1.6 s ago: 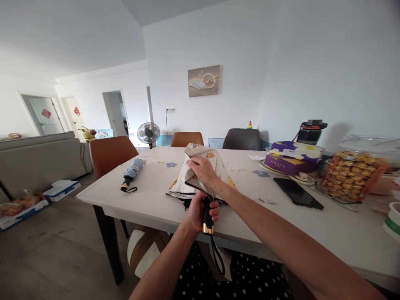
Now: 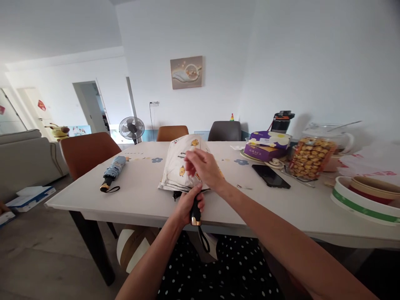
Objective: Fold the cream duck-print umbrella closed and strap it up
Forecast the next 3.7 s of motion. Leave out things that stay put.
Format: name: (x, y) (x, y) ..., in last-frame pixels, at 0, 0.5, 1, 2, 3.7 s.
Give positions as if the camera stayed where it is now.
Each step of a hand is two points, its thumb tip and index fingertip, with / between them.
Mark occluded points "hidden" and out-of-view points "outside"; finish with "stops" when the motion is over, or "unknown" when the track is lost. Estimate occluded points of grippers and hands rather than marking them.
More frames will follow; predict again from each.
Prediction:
cream duck-print umbrella: (188, 169) (186, 159) (196, 157) (219, 147) (210, 156)
left hand: (202, 185)/(198, 196) (204, 172)/(200, 181) (210, 185)/(208, 187) (200, 146)/(198, 149) (190, 138)/(193, 144)
right hand: (185, 156)/(184, 165) (199, 168)/(200, 180) (197, 175)/(201, 178) (208, 168)/(207, 166) (205, 174)/(205, 177)

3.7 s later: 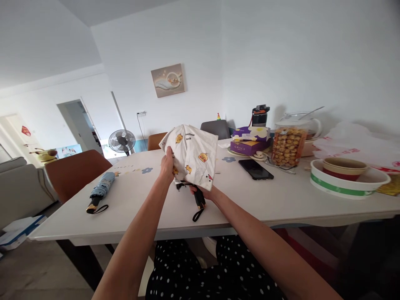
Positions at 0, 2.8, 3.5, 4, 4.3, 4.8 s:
left hand: (170, 145)/(176, 150) (171, 158)/(171, 164) (192, 180)/(192, 181) (183, 177)/(189, 179) (185, 178)/(186, 177) (189, 177)/(193, 177)
right hand: (188, 178)/(190, 181) (188, 172)/(192, 175) (188, 172)/(193, 180) (189, 171)/(192, 175) (190, 170)/(190, 167) (191, 169)/(190, 166)

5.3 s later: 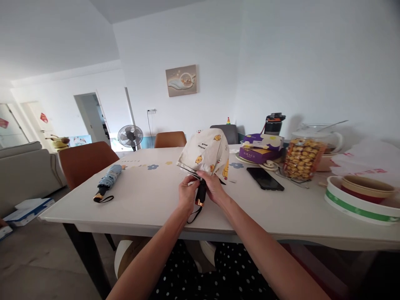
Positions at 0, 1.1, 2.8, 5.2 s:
cream duck-print umbrella: (205, 157) (208, 154) (200, 169) (193, 165)
left hand: (199, 182)/(200, 180) (199, 179)/(200, 173) (176, 170)/(176, 172) (187, 165)/(188, 162)
right hand: (199, 171)/(198, 167) (196, 175)/(196, 173) (194, 179)/(197, 181) (189, 186)/(193, 188)

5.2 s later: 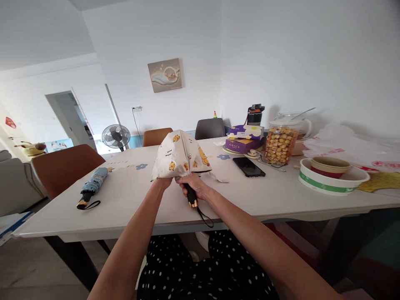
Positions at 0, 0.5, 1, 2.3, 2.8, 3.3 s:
cream duck-print umbrella: (180, 160) (195, 159) (194, 157) (187, 155) stops
left hand: (174, 161)/(175, 158) (163, 161)/(169, 163) (168, 167)/(167, 167) (190, 151)/(186, 153) (189, 151)/(184, 150) (183, 161)/(184, 168)
right hand: (178, 182)/(181, 182) (184, 177)/(189, 179) (186, 165)/(190, 171) (180, 179)/(185, 180) (177, 180)/(180, 179) (180, 176)/(183, 180)

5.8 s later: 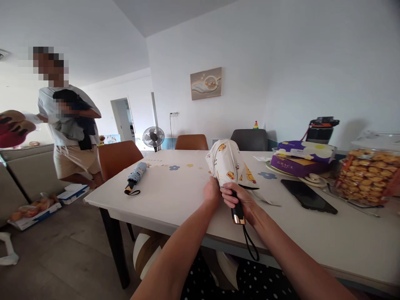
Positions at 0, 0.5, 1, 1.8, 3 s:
cream duck-print umbrella: (229, 168) (229, 169) (235, 166) (231, 164) (214, 170)
right hand: (222, 185)/(230, 191) (222, 185)/(230, 191) (226, 183)/(234, 188) (220, 189)/(228, 194) (217, 198)/(224, 202)

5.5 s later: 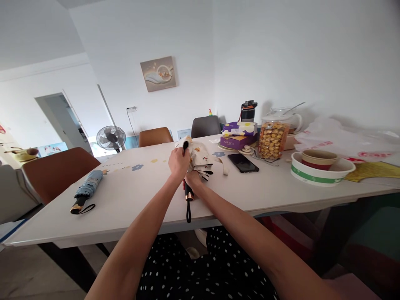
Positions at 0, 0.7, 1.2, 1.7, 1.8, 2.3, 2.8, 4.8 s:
cream duck-print umbrella: (193, 159) (184, 157) (186, 157) (192, 156) (189, 157) (177, 160) (173, 161) (183, 166)
left hand: (187, 151)/(185, 156) (161, 168)/(161, 171) (161, 168)/(163, 168) (167, 170)/(163, 167) (172, 165)/(169, 161) (174, 161)/(179, 166) (169, 163)/(173, 164) (155, 166)/(156, 170)
right hand: (176, 172)/(174, 173) (184, 160)/(185, 164) (186, 161)/(189, 165) (185, 163)/(188, 166) (182, 166)/(183, 169) (173, 178)/(176, 181) (167, 182)/(171, 184) (176, 176)/(180, 177)

